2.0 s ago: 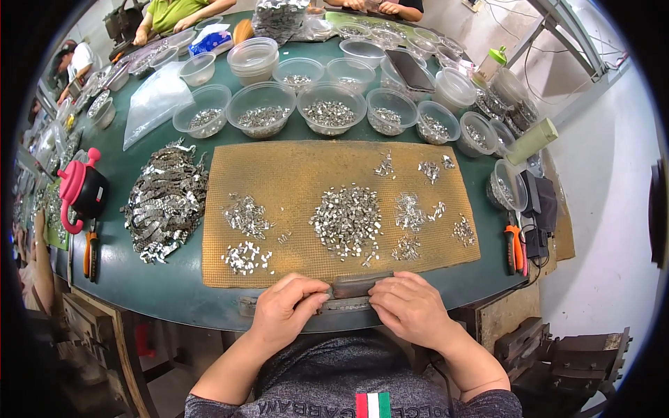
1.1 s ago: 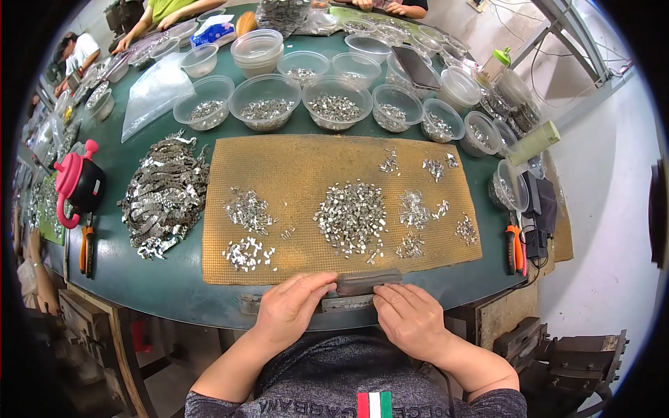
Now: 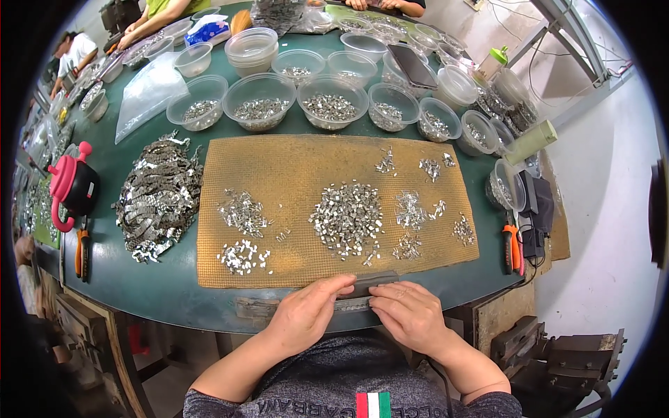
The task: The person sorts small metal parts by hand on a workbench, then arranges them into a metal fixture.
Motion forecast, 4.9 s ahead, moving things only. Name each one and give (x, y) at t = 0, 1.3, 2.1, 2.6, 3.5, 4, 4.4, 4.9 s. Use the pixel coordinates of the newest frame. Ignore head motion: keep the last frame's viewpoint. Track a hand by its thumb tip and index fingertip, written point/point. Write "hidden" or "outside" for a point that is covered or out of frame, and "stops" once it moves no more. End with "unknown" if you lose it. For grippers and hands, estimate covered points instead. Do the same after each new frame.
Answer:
left hand: (334, 296)/(351, 275) (349, 308)/(379, 281) (282, 243)/(278, 236) (277, 244)/(276, 236) (265, 236)/(267, 229) (270, 231)/(268, 225) (271, 232)/(269, 227) (266, 229)/(263, 223)
right hand: (378, 308)/(376, 300) (360, 302)/(360, 292) (374, 306)/(374, 300) (379, 314)/(372, 304) (294, 234)/(292, 228) (370, 281)/(368, 274) (368, 307)/(365, 301) (364, 312)/(361, 302)

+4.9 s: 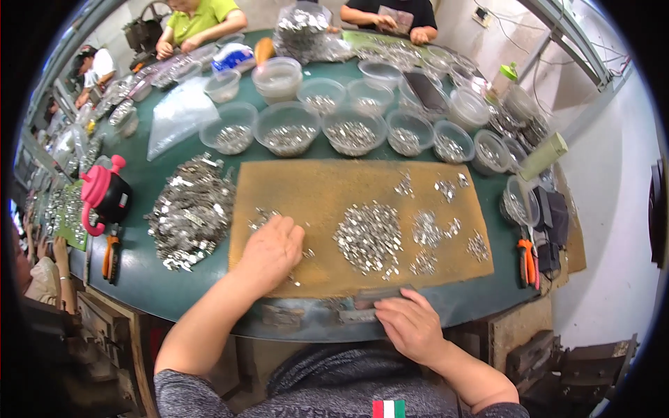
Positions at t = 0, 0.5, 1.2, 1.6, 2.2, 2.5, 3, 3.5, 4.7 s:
long metal fixture bar: (368, 316) (368, 316) (368, 316) (368, 316) (368, 316) (368, 316) (368, 316) (368, 316) (389, 313)
left hand: (296, 245)/(293, 240) (297, 230)/(298, 224) (306, 235)/(304, 229) (282, 240)/(289, 242) (292, 201)/(295, 203) (317, 109)/(316, 112) (328, 104)/(331, 103) (327, 294)/(332, 284) (345, 330)/(377, 314)
right hand: (382, 321)/(379, 312) (386, 326)/(379, 313) (332, 266)/(322, 255) (317, 262)/(316, 258) (384, 276)/(382, 268) (416, 287)/(417, 280) (423, 298)/(424, 290) (381, 315)/(381, 307) (420, 327)/(426, 293)

